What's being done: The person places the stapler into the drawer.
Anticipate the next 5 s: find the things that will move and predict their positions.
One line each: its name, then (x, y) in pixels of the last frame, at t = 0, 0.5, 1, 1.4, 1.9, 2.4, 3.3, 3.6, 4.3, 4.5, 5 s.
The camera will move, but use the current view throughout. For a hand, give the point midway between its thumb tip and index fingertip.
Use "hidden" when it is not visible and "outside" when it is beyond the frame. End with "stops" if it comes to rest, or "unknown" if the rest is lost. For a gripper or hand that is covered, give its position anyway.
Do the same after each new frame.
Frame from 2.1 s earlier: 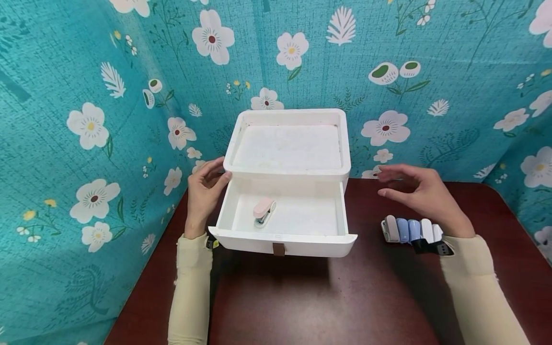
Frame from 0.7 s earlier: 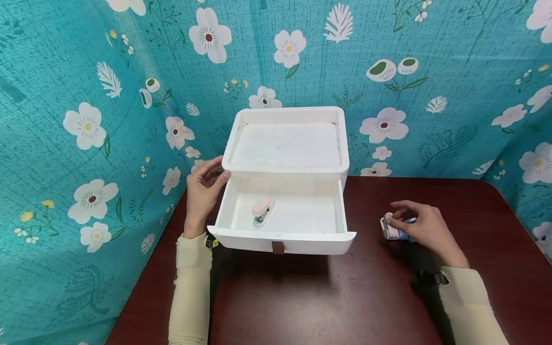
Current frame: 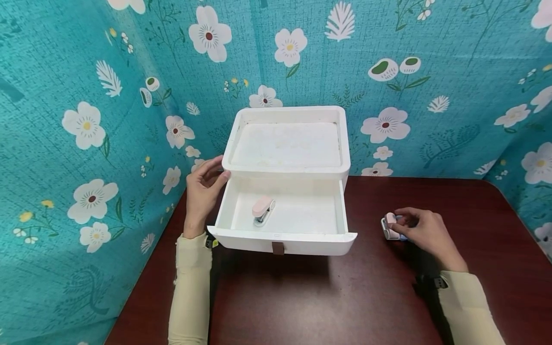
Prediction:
pink mini stapler: (390, 226) (390, 227) (387, 226) (385, 225) (383, 226) (379, 222) (373, 211) (374, 203) (368, 184) (364, 180) (354, 176)
right hand: (398, 220) (399, 221) (396, 223) (392, 226) (391, 225) (389, 219) (385, 210) (386, 202) (380, 180) (375, 177) (362, 173)

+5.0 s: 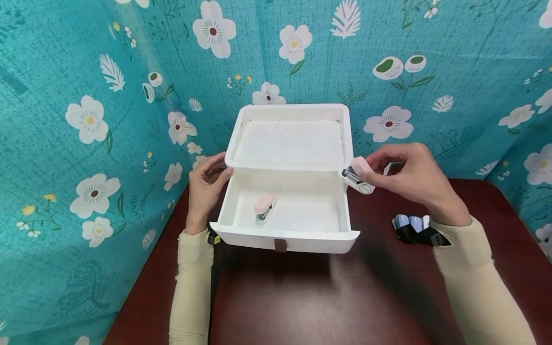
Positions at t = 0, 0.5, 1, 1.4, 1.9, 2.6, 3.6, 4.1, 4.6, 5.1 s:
pink mini stapler: (359, 174) (335, 177) (309, 186) (297, 198) (288, 210) (288, 215) stops
right hand: (366, 172) (342, 175) (317, 185) (303, 195) (294, 206) (294, 210) (287, 219) (284, 220) (281, 212) (292, 193)

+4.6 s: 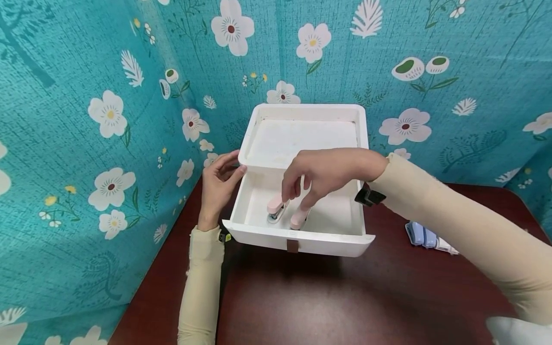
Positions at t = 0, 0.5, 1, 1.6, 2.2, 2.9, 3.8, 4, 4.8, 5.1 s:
right hand: (296, 212) (308, 194) (338, 185) (364, 184) (387, 187) (400, 203) (396, 236) (395, 243) (384, 273) (379, 270)

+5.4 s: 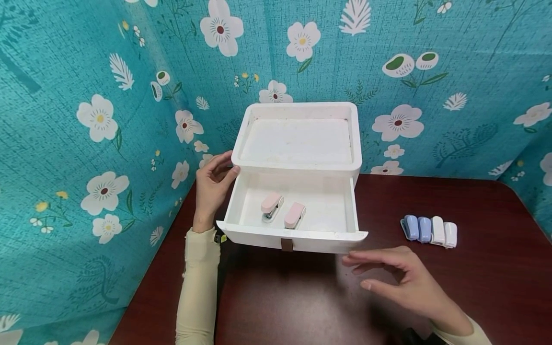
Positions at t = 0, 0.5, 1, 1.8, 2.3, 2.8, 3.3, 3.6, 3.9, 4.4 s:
white drawer with brown tab: (292, 215) (292, 215) (292, 215) (292, 215) (292, 214) (292, 213) (293, 211) (293, 210) (293, 207) (294, 201)
right hand: (363, 270) (341, 266) (316, 263) (300, 261) (292, 257) (290, 254) (292, 248) (292, 245) (292, 239) (292, 226)

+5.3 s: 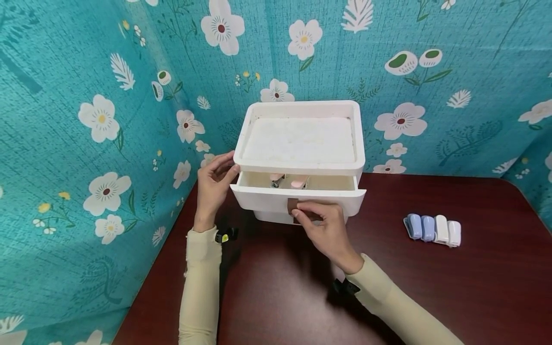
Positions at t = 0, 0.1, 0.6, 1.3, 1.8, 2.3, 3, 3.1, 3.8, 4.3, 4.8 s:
white drawer with brown tab: (298, 194) (297, 193) (299, 190) (298, 186) stops
right hand: (297, 211) (298, 209) (298, 202) (298, 191) (298, 189) (300, 196) (304, 211) (303, 212) (302, 214) (301, 212) (299, 209)

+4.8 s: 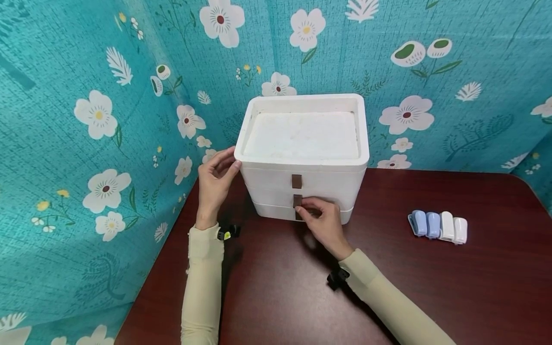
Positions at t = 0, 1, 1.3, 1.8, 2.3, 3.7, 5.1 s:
white drawer with brown tab: (299, 198) (300, 204) (300, 207) (298, 213) (299, 217) (299, 222) (299, 224)
right hand: (301, 206) (300, 218) (300, 225) (299, 241) (300, 247) (299, 259) (307, 260)

